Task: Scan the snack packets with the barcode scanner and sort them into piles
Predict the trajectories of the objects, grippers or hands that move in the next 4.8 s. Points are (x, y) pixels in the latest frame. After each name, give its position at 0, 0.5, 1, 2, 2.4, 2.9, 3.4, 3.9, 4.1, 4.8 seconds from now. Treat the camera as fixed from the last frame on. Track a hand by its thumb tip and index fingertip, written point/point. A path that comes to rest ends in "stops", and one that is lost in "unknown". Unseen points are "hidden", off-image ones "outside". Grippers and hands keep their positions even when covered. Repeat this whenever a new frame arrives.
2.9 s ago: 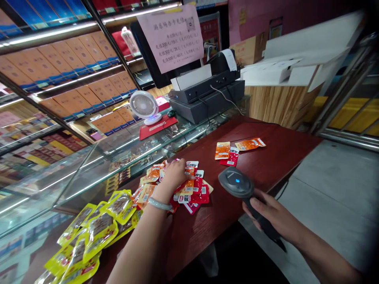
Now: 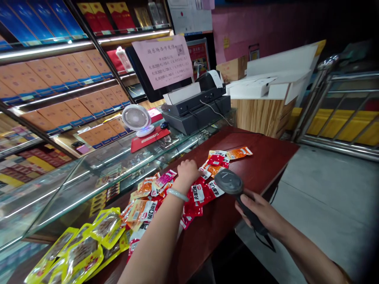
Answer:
gray handheld barcode scanner: (237, 192) (233, 194) (239, 188) (240, 198) (244, 193) (245, 194) (234, 200) (228, 203) (223, 201) (232, 202)
red and white snack packet: (202, 174) (198, 161) (216, 158) hidden hidden hidden hidden hidden hidden hidden
large red and white snack packet: (201, 193) (201, 193) (201, 193) (216, 167) (222, 160) (236, 157) stops
red and white snack packet: hidden hidden hidden hidden hidden (186, 185) (191, 186) (198, 182) (198, 179) (220, 157)
left hand: (208, 170)/(198, 166) (195, 155)/(194, 159) (210, 148)/(209, 150) (204, 160)/(201, 166) (215, 155)/(212, 155) (233, 173)/(217, 156) (189, 189)/(181, 179) (192, 174)/(192, 175) (193, 174)/(195, 174) (199, 185)/(199, 176)
right hand: (238, 195)/(236, 200) (235, 195)/(230, 197) (240, 191)/(237, 197) (244, 202)/(236, 200) (248, 196)/(238, 194) (249, 197)/(241, 197) (236, 204)/(231, 206) (230, 207)/(225, 209) (226, 205)/(221, 207) (235, 208)/(230, 211)

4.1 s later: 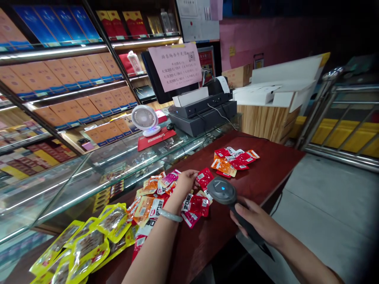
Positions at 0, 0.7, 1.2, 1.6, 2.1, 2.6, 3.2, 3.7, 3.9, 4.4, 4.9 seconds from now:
gray handheld barcode scanner: (230, 200) (240, 202) (237, 211) (238, 208) (245, 206) (240, 210) (242, 199) (243, 203) (239, 205) (235, 207) (236, 201)
red and white snack packet: (205, 179) (227, 158) (227, 158) (227, 158) (227, 158) (227, 158) (227, 158) hidden hidden hidden hidden
red and white snack packet: (197, 205) (197, 205) (199, 197) (202, 187) (229, 150) stops
magenta snack packet: (190, 218) (190, 218) (190, 218) (190, 218) (190, 218) (208, 195) (213, 178) (217, 170) stops
large red and white snack packet: hidden hidden hidden hidden hidden hidden hidden (186, 197) (186, 197) (195, 192) (206, 186)
left hand: (199, 174)/(201, 174) (206, 185)/(206, 177) (194, 195)/(193, 188) (198, 184)/(196, 182) (216, 166)/(210, 162) (206, 198)/(197, 187) (216, 178)/(208, 169) (190, 175)/(188, 170) (185, 187)/(178, 182) (196, 196)/(187, 185) (207, 189)/(199, 179)
right hand: (234, 204)/(228, 207) (243, 208)/(237, 211) (241, 215)/(236, 219) (243, 213)/(234, 214) (249, 213)/(240, 213) (243, 213)/(236, 214) (247, 204)/(239, 206) (247, 206)/(243, 212) (243, 209)/(237, 213) (240, 211)/(232, 211) (239, 205)/(232, 206)

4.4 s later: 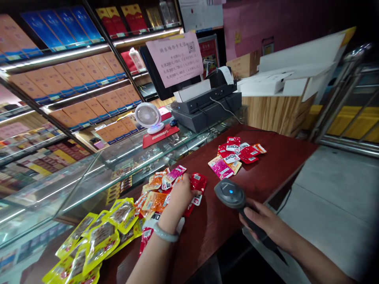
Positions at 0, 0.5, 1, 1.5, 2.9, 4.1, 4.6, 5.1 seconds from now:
gray handheld barcode scanner: (238, 203) (239, 197) (235, 200) (226, 209) (220, 191) (213, 197) stops
large red and white snack packet: (197, 188) (208, 182) (224, 179) stops
red and white snack packet: hidden hidden (187, 207) (183, 190) (208, 148) stops
orange snack packet: hidden hidden (189, 184) (189, 184) (192, 176) (198, 169) stops
magenta snack packet: (176, 173) (176, 173) (176, 173) (176, 173) (176, 173) (185, 168) (195, 163) (206, 158)
red and white snack packet: hidden hidden hidden hidden hidden hidden (162, 184) (175, 182)
left hand: (199, 191)/(190, 181) (210, 185)/(202, 174) (192, 192)/(184, 182) (180, 188)/(172, 184) (193, 182)/(189, 175) (179, 167)/(180, 169) unknown
right hand: (242, 208)/(235, 207) (242, 201)/(235, 202) (239, 205)/(235, 207) (228, 214)/(226, 216) (222, 193)/(217, 195) (214, 200)/(211, 201) (212, 201)/(209, 203) (213, 203)/(210, 203)

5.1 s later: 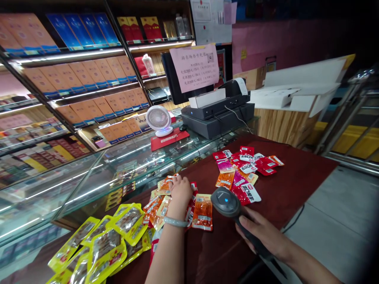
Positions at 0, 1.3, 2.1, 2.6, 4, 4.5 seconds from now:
gray handheld barcode scanner: (234, 211) (238, 208) (241, 211) (242, 212) (266, 212) (271, 215)
large red and white snack packet: (246, 194) (246, 194) (246, 194) (246, 194) (246, 194) (257, 181)
red and white snack packet: (192, 189) (218, 180) (218, 180) (218, 180) (223, 175) hidden
orange snack packet: (203, 211) (203, 211) (203, 205) (208, 190) (239, 171) hidden
left hand: (194, 188)/(187, 184) (211, 196)/(210, 182) (204, 203)/(201, 193) (209, 199)/(199, 188) (241, 187)/(230, 168) (248, 179)/(235, 151)
right hand: (237, 215)/(230, 215) (242, 213)/(235, 212) (243, 217)/(236, 216) (245, 218)/(237, 219) (275, 216)/(256, 212) (282, 220)/(263, 213)

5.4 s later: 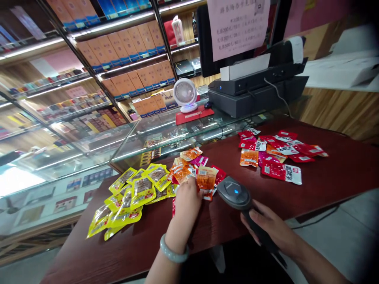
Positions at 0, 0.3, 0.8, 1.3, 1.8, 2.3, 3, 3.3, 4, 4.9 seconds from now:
gray handheld barcode scanner: (243, 203) (246, 204) (249, 202) (249, 205) (247, 199) stops
orange snack packet: (206, 181) (211, 180) (217, 176) (221, 171) (250, 150) (250, 150) (250, 150) (250, 150) (250, 150) hidden
red and white snack packet: (220, 174) (220, 174) (219, 175) (218, 176) (217, 176) (212, 177) (247, 173) stops
red and white snack packet: hidden hidden hidden hidden hidden hidden (204, 174) (207, 172) (211, 174) (241, 154)
left hand: (204, 190)/(196, 186) (208, 191)/(202, 186) (211, 187)/(206, 179) (217, 183)/(214, 174) (209, 185)/(204, 179) (201, 183)/(199, 179) (201, 177)/(196, 168) (203, 175)/(197, 170) (205, 177)/(200, 171) (205, 197)/(200, 181)
right hand: (245, 210)/(243, 215) (251, 212)/(246, 218) (256, 209)/(248, 214) (256, 212)/(246, 213) (252, 205)/(245, 213) (255, 203)/(250, 215) (252, 205)/(248, 215) (252, 205)/(247, 213) (254, 202)/(248, 214) (252, 205)/(247, 214)

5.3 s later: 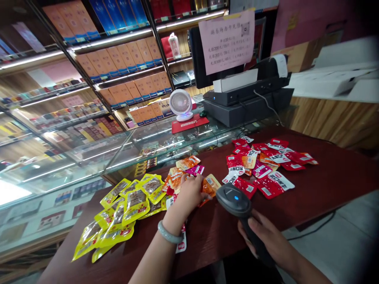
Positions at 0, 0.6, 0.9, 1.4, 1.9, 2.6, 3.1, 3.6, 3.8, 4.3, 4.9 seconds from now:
gray handheld barcode scanner: (240, 211) (249, 206) (244, 200) (224, 171) (219, 164) (222, 164) (222, 163) (224, 154) (224, 154) (221, 159) (220, 163)
orange snack packet: (209, 187) (221, 176) stops
orange snack packet: (188, 163) (188, 163) (191, 161) (188, 154) (187, 155) (199, 180) (207, 199) stops
magenta snack packet: (195, 170) (195, 170) (195, 170) (195, 170) (195, 170) (195, 170) (199, 166) (200, 160) (200, 160) (217, 171) (217, 171)
left hand: (211, 196)/(203, 182) (220, 171)/(214, 159) (191, 166)/(184, 163) (182, 155)/(185, 156) (180, 159)/(182, 159) (192, 171)/(183, 168) (205, 169)/(192, 168) (197, 166)/(192, 163) (196, 166)/(192, 163) (195, 165)/(191, 159) (191, 164)/(185, 157)
right hand: (246, 216)/(242, 223) (254, 214)/(251, 226) (248, 206)/(247, 216) (227, 169)/(225, 177) (221, 161)/(217, 170) (224, 160)/(225, 168) (222, 160)/(220, 168) (226, 152)/(228, 163) (225, 153)/(227, 163) (223, 157)/(227, 166) (221, 159)/(224, 168)

